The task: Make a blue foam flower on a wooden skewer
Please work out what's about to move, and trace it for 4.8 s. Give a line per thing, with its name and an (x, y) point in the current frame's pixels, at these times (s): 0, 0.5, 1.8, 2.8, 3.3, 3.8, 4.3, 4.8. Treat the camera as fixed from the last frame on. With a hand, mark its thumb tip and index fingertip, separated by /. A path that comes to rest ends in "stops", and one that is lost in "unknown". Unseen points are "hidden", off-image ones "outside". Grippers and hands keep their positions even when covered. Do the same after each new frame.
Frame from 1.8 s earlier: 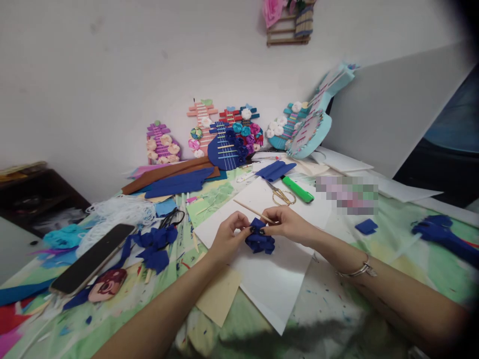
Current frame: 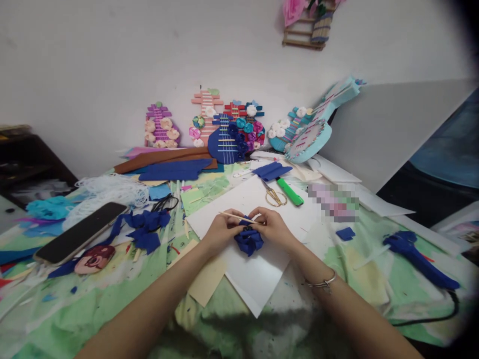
wooden skewer: (241, 218) (245, 220) (264, 212) (250, 213) (255, 215) (257, 217) (260, 215) (265, 212)
left hand: (248, 228)/(246, 223) (249, 226)/(249, 224) (244, 214)/(245, 211) (245, 217)/(243, 213) (247, 221)/(248, 216) (241, 215)/(248, 215) (249, 219)/(248, 217) (249, 220)/(245, 216)
right hand: (252, 227)/(250, 221) (251, 227)/(250, 223) (256, 213)/(248, 214) (254, 211)/(251, 215) (250, 212)/(256, 221) (250, 215)/(256, 219) (251, 217)/(256, 218) (256, 216)/(258, 217)

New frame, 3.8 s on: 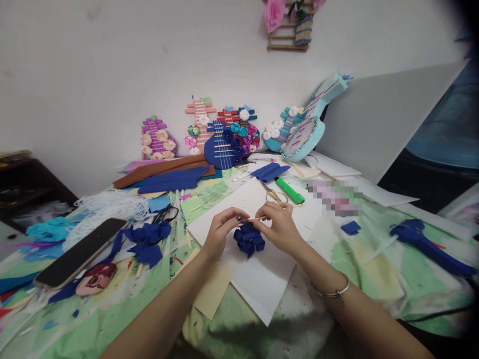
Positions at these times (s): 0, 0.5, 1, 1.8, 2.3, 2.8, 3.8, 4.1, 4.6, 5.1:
blue foam flower: (249, 239) (251, 238) (250, 234) (248, 238) (248, 225) (257, 210) (254, 211) (254, 209) (254, 216) (253, 220)
wooden skewer: (258, 219) (261, 218) (266, 214) (270, 214) (276, 210) (286, 209) (284, 209) (283, 209) (284, 209) (273, 213)
left hand: (242, 219)/(248, 219) (250, 222)/(249, 220) (251, 223)/(246, 220) (243, 229)/(251, 220) (246, 222)/(249, 215) (246, 211)/(252, 216) (249, 213)/(251, 218) (250, 214)/(253, 216) (248, 213)/(250, 216) (252, 215)/(251, 215)
right hand: (251, 219)/(258, 222) (253, 220)/(258, 221) (257, 218)/(260, 220) (254, 221)/(258, 222) (258, 216)/(262, 217) (262, 213)/(265, 216) stops

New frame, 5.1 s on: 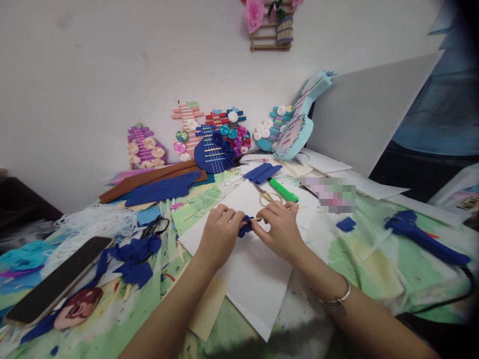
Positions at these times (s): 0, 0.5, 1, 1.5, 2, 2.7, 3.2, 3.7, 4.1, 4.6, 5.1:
blue foam flower: (245, 225) (244, 225) (244, 230) (243, 239) (241, 238) (245, 232) (247, 234) (245, 227) (246, 219) (241, 211) (240, 210)
wooden skewer: (266, 216) (263, 217) (260, 219) (261, 223) (262, 208) (263, 198) (259, 193) (249, 196) (243, 193) (233, 185) (227, 188)
left hand: (244, 220)/(244, 220) (241, 224)/(242, 220) (244, 223)/(244, 227) (239, 232)/(243, 235) (239, 233)/(237, 234) (249, 227)/(244, 228) (251, 226)/(246, 228) (248, 221)/(241, 225) (244, 217)/(239, 223) (237, 206)/(237, 212) (233, 208)/(233, 210)
right hand: (254, 218)/(259, 223) (256, 218)/(261, 224) (254, 221)/(257, 223) (251, 228)/(253, 228) (254, 227)/(250, 225) (248, 226)/(251, 230) (250, 225)/(254, 231) (254, 219)/(257, 223) (259, 216)/(260, 222) (251, 201)/(250, 201) (248, 202)/(239, 206)

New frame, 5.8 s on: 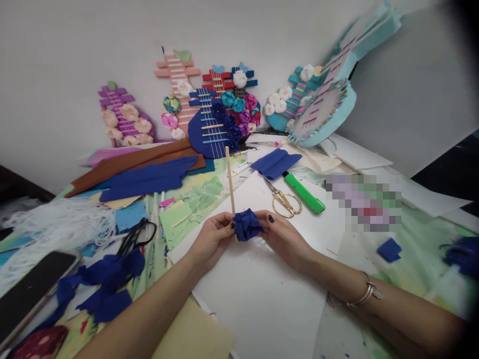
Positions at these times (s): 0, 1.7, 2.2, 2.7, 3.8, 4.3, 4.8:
blue foam flower: (247, 225) (240, 218) (238, 218) (247, 227) (257, 239) (244, 221) (242, 219)
wooden skewer: (231, 185) (225, 193) (225, 193) (237, 187) (271, 202) (231, 187) (227, 191)
left hand: (241, 226)/(239, 220) (236, 218)/(241, 210) (237, 216)/(241, 210) (242, 225)/(243, 220) (252, 242)/(244, 236) (240, 221)/(242, 215) (238, 219)/(242, 212)

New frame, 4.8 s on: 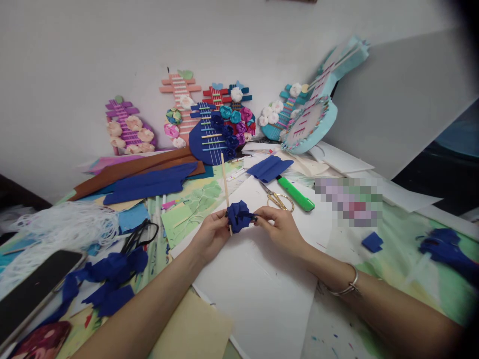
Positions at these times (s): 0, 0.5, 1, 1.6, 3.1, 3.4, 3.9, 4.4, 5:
blue foam flower: (239, 216) (243, 219) (243, 222) (244, 218) (240, 219) (248, 221) (248, 236) (245, 243) (241, 247)
wooden skewer: (226, 191) (221, 186) (205, 187) (224, 185) hidden (264, 212) (257, 207) (252, 207) (262, 233)
left hand: (236, 216)/(239, 211) (239, 223)/(240, 214) (240, 226)/(237, 216) (237, 220)/(241, 212) (232, 215)/(234, 210) (239, 224)/(237, 218) (252, 246)/(248, 225) (238, 249)/(249, 246) (236, 245)/(238, 239)
right hand: (257, 219)/(252, 222) (255, 222)/(251, 217) (261, 222)/(255, 215) (262, 215)/(256, 210) unknown

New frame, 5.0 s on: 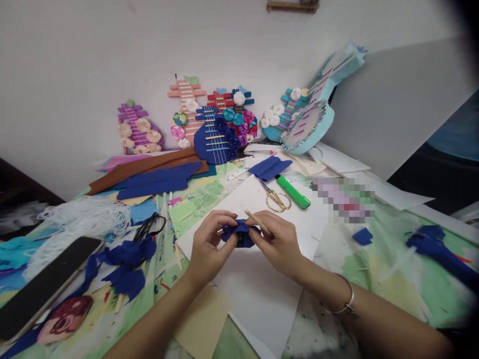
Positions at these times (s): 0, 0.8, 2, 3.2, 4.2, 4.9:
blue foam flower: (240, 234) (238, 235) (245, 238) (250, 241) (242, 251) (241, 246)
wooden skewer: (258, 222) (260, 240) (266, 235) (269, 206) (288, 182) (255, 226)
right hand: (253, 229)/(246, 228) (258, 232)/(245, 232) (258, 232)/(248, 230) (264, 214)/(253, 213) (281, 199)/(274, 195) (264, 226)/(262, 231)

